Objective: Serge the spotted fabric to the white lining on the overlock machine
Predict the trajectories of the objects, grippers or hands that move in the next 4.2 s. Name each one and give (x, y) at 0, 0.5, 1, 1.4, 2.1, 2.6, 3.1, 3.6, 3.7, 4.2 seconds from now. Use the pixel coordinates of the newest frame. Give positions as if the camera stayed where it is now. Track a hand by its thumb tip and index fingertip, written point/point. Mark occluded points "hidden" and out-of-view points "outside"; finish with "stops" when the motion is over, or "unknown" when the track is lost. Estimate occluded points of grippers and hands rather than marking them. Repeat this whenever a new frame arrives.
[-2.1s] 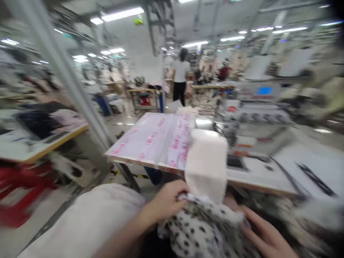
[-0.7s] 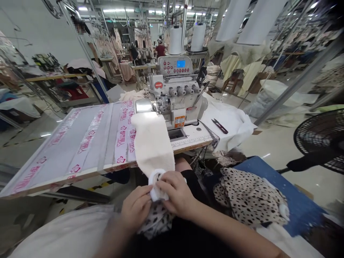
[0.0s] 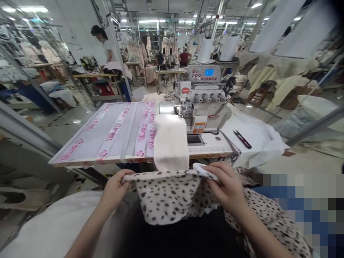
spotted plush fabric piece: (169, 195) (174, 193) (146, 183) (172, 155) (172, 150) (170, 145) (172, 143) stops
left hand: (129, 181)/(134, 175) (129, 181)/(125, 179) (98, 96)/(97, 84) (179, 115)/(178, 115) (178, 116)/(175, 117) (178, 118)/(174, 120) (177, 117)/(180, 119) (177, 116)/(177, 118) (177, 115)/(178, 118) (176, 118)/(180, 118)
right hand: (209, 175)/(202, 168) (214, 173)/(210, 168) (207, 218)/(205, 209) (196, 170)/(191, 166) (182, 152)/(188, 154) (178, 163)/(185, 163) (180, 157)/(188, 160) (180, 156)/(188, 158) stops

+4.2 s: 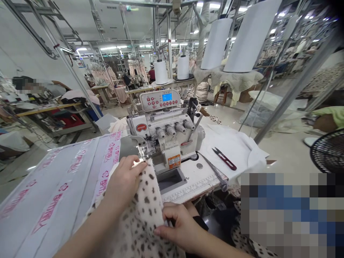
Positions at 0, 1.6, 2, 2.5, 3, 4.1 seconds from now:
spotted plush fabric piece: (139, 216) (135, 217) (131, 215) (128, 203) (111, 204) (111, 178)
white lining piece: hidden hidden (176, 243) (161, 231) (148, 220) (164, 235)
left hand: (138, 169)/(146, 164) (136, 156)/(135, 160) (133, 143)/(136, 142) (126, 129)/(124, 123) (70, 186)/(75, 179) (60, 223)/(72, 196)
right hand: (152, 234)/(167, 231) (158, 223)/(176, 222) (153, 203)/(166, 206) (149, 188)/(156, 186) outside/(129, 236) (169, 244)/(174, 208)

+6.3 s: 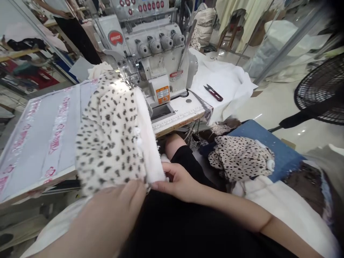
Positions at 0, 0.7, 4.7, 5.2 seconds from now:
spotted plush fabric piece: (110, 136) (119, 137) (99, 102) (94, 95)
white lining piece: (150, 147) (152, 139) (140, 138) (133, 132)
right hand: (151, 193)/(152, 184) (154, 193)/(164, 197) (158, 126)/(146, 129) (152, 113)/(141, 106)

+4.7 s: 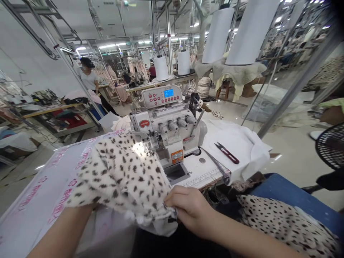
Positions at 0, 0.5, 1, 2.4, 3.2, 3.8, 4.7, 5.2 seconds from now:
spotted plush fabric piece: (124, 176) (122, 170) (132, 169) (130, 159) (127, 163) (127, 159) stops
white lining piece: (159, 226) (152, 216) (161, 213) (162, 202) stops
right hand: (178, 207)/(165, 211) (172, 188)/(162, 181) (158, 188)/(165, 188) (158, 182)/(165, 188) (158, 186)/(159, 188) (157, 179)/(167, 183) stops

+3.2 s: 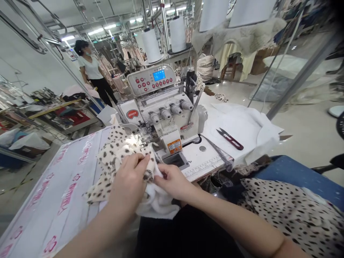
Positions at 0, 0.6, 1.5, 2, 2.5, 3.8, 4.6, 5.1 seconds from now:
spotted plush fabric piece: (117, 159) (117, 154) (115, 153) (114, 155) (115, 163) (120, 154) (125, 156) (122, 157)
white lining piece: (157, 199) (157, 198) (155, 197) (157, 197) (158, 191) (139, 224) (156, 217) (156, 214)
left hand: (138, 171)/(148, 156) (136, 166)/(145, 159) (146, 162)/(148, 158) (150, 159)/(149, 164) (137, 189)/(125, 181) (119, 186)/(123, 171) (143, 190)/(149, 176) (141, 187)/(150, 174)
right hand: (153, 179)/(154, 181) (151, 172)/(163, 176) (150, 170)/(162, 174) (151, 170)/(163, 174) (153, 184)/(154, 181) unknown

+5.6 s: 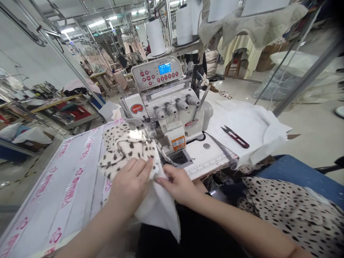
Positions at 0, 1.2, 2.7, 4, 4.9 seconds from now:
spotted plush fabric piece: (124, 149) (123, 149) (117, 145) (120, 168) (128, 181)
white lining piece: (159, 204) (159, 195) (156, 190) (137, 208) (173, 230)
left hand: (146, 172)/(154, 160) (146, 161)/(152, 150) (146, 155)/(150, 150) (123, 224)/(126, 224) outside
right hand: (157, 180)/(165, 182) (158, 178)/(169, 185) (154, 170)/(163, 175) (138, 189)/(133, 188) outside

